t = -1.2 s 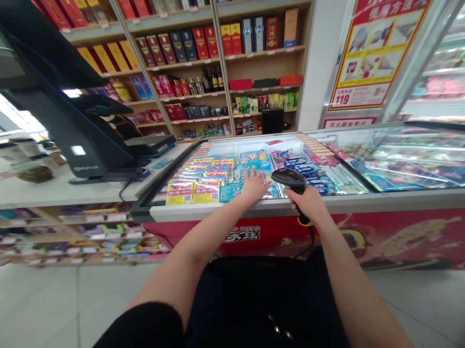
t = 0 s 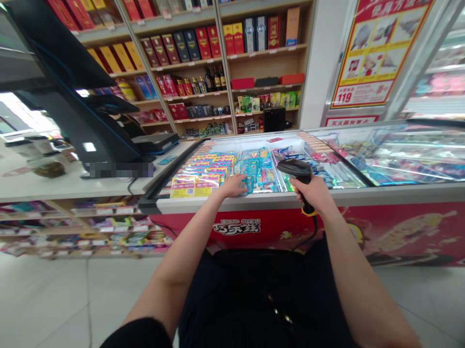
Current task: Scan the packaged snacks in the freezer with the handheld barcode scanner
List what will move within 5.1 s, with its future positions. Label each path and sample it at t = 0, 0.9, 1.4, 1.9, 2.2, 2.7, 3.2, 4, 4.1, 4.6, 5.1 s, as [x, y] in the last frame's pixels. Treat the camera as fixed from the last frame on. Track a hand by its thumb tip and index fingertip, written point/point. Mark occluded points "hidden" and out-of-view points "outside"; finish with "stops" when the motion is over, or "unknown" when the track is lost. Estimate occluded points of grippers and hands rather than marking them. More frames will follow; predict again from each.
black handheld barcode scanner: [299, 173] [300, 172] [300, 173] [303, 173] [301, 172] [310, 172] [338, 170] [338, 174] [335, 173] [307, 176] [306, 175]
dark blue ice cream packet: hidden hidden hidden hidden hidden hidden [291, 166] [299, 170] [296, 165] [279, 167] [276, 168]
left hand: [247, 189]/[248, 176] [256, 177]/[246, 171] [258, 170]/[246, 167] [267, 158]/[257, 155] [263, 164]/[259, 160] [264, 165]/[259, 161] [290, 166]/[286, 163] [297, 170]/[297, 166] [290, 168]/[290, 165] [269, 170]/[271, 169] [267, 170]/[269, 168]
right hand: [290, 180]/[295, 187] [290, 180]/[297, 186] [290, 181]/[297, 187] [293, 180]/[299, 188] [292, 180]/[298, 187] [299, 179]/[305, 186] [325, 176]/[330, 182] [326, 180]/[330, 183] [323, 180]/[328, 183] [300, 183]/[303, 187] [299, 182]/[302, 187]

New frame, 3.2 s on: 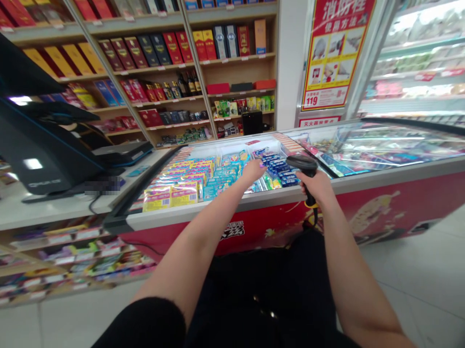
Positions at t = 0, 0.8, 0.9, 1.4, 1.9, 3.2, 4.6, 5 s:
black handheld barcode scanner: [306, 167] [307, 170] [304, 170] [281, 175] [280, 174] [311, 172] [288, 175] [280, 175]
dark blue ice cream packet: [267, 167] [275, 170] [272, 165] [256, 169] [254, 170] hidden hidden hidden
dark blue ice cream packet: hidden hidden hidden hidden hidden [278, 168] [262, 167] [255, 167]
left hand: [266, 167]/[263, 164] [273, 170]/[273, 166] [266, 169]/[267, 166] [247, 172]/[249, 171] [246, 173]/[247, 170] [272, 165]/[273, 164] [256, 169]/[255, 169] [250, 170]/[249, 171]
right hand: [296, 174]/[300, 179] [297, 177]/[302, 180] [295, 177]/[300, 179] [276, 182]/[279, 185] [275, 182]/[278, 185] [302, 179]/[305, 182] [281, 183]/[285, 186] [274, 183]/[278, 187]

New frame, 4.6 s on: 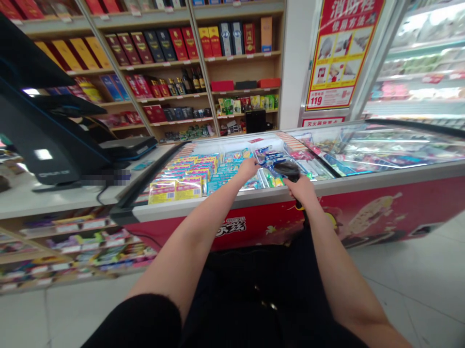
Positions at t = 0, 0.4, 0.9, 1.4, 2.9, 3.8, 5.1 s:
black handheld barcode scanner: [291, 173] [282, 173] [285, 173] [293, 173] [307, 173] [295, 172] [305, 172]
dark blue ice cream packet: [265, 164] [258, 165] [255, 167] [252, 168] [251, 167] hidden hidden
dark blue ice cream packet: hidden hidden hidden hidden [279, 164] [270, 163] [248, 167]
left hand: [259, 166]/[258, 166] [253, 167]/[252, 168] [251, 170]/[251, 169] [250, 169]/[248, 168] [275, 164]/[274, 163] [263, 168]/[262, 167] [271, 166]/[268, 167]
right hand: [284, 180]/[287, 183] [277, 181]/[280, 184] [280, 180]/[283, 184] [287, 180]/[290, 184] [299, 180]/[302, 183] [288, 179]/[291, 182] [298, 179]/[301, 183]

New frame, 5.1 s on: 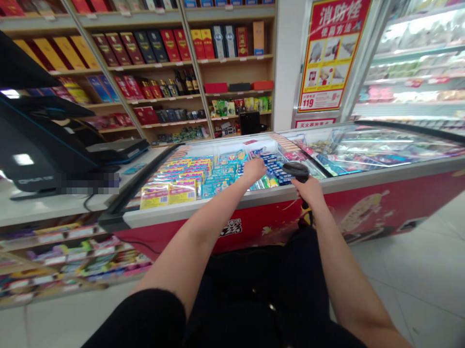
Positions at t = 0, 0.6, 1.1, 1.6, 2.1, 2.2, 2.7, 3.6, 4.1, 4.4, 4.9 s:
black handheld barcode scanner: [299, 173] [310, 175] [308, 175] [300, 174] [295, 173] [295, 173] [290, 173] [286, 174] [300, 174] [304, 176] [308, 178]
dark blue ice cream packet: [281, 177] [290, 176] [280, 171] [273, 167] [271, 166] [270, 166] [262, 167] [247, 173] stops
left hand: [265, 168]/[263, 168] [289, 179]/[285, 175] [277, 175]/[277, 172] [268, 168]/[269, 167] [264, 167]/[265, 166] [263, 167]/[264, 166] [255, 169]/[255, 168] [245, 174]/[243, 171] [269, 170]/[267, 168] [278, 174]/[275, 170] [282, 173]/[280, 173]
right hand: [292, 180]/[295, 184] [302, 181]/[304, 185] [301, 181]/[303, 184] [294, 181]/[296, 184] [289, 181]/[292, 185] [288, 181]/[291, 185] [283, 181]/[287, 185] [280, 182]/[283, 185] [293, 181]/[296, 185] [298, 183]/[300, 186] [301, 184]/[303, 188]

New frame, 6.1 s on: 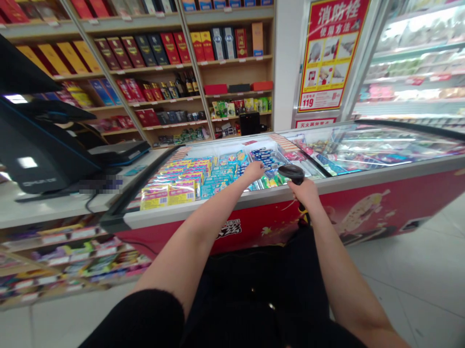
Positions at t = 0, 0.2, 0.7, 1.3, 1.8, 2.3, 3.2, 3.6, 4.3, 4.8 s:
black handheld barcode scanner: [294, 175] [289, 175] [276, 175] [273, 177] [291, 176] [306, 179] [304, 176] [302, 175] [288, 176] [273, 177]
dark blue ice cream packet: [270, 171] [264, 171] [246, 177] [241, 179] [243, 177] stops
dark blue ice cream packet: hidden hidden hidden hidden hidden [275, 169] [278, 167] [278, 166] [267, 170] [248, 181]
left hand: [263, 169]/[264, 170] [257, 172]/[258, 172] [244, 179]/[246, 180] [242, 179]/[240, 177] [262, 168]/[261, 167] [276, 171]/[274, 168] [274, 168]/[274, 168] [274, 168]/[273, 167] [261, 173]/[261, 172] [244, 185]/[245, 182]
right hand: [288, 182]/[291, 187] [283, 183]/[286, 186] [271, 183]/[274, 185] [268, 185]/[271, 186] [285, 184]/[288, 186] [300, 185]/[302, 188] [298, 182]/[300, 185] [295, 182]/[299, 185] [282, 183]/[286, 186] [269, 184]/[272, 187]

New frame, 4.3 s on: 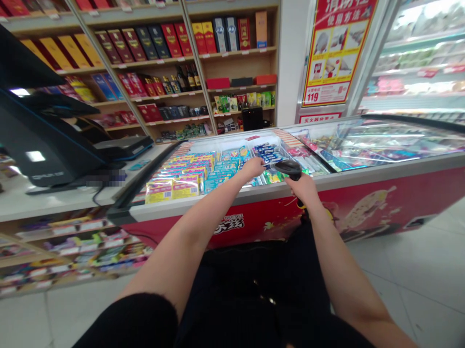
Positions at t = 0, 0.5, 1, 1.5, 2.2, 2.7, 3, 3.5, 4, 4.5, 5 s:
black handheld barcode scanner: [291, 171] [276, 172] [280, 172] [292, 175] [297, 174] stops
dark blue ice cream packet: [270, 165] [250, 176] [251, 175] [245, 184] [245, 184] hidden hidden hidden hidden hidden hidden
dark blue ice cream packet: hidden hidden hidden hidden hidden hidden [274, 155] [272, 149] [275, 159] [277, 165] [275, 164]
left hand: [264, 169]/[263, 167] [247, 180]/[247, 177] [253, 174]/[247, 170] [260, 147]/[255, 146] [274, 146]/[270, 146] [280, 155]/[276, 155] [272, 157]/[269, 156] [267, 151]/[267, 151] [271, 160]/[268, 163] [271, 167]/[270, 169] [269, 165]/[268, 166]
right hand: [286, 179]/[289, 182] [272, 180]/[275, 182] [276, 180]/[279, 183] [287, 181]/[291, 184] [292, 178]/[295, 180] [294, 180]/[298, 182] [295, 181]/[299, 183] [296, 179]/[299, 182] [292, 178]/[295, 182] [294, 181]/[298, 184] [294, 181]/[297, 185]

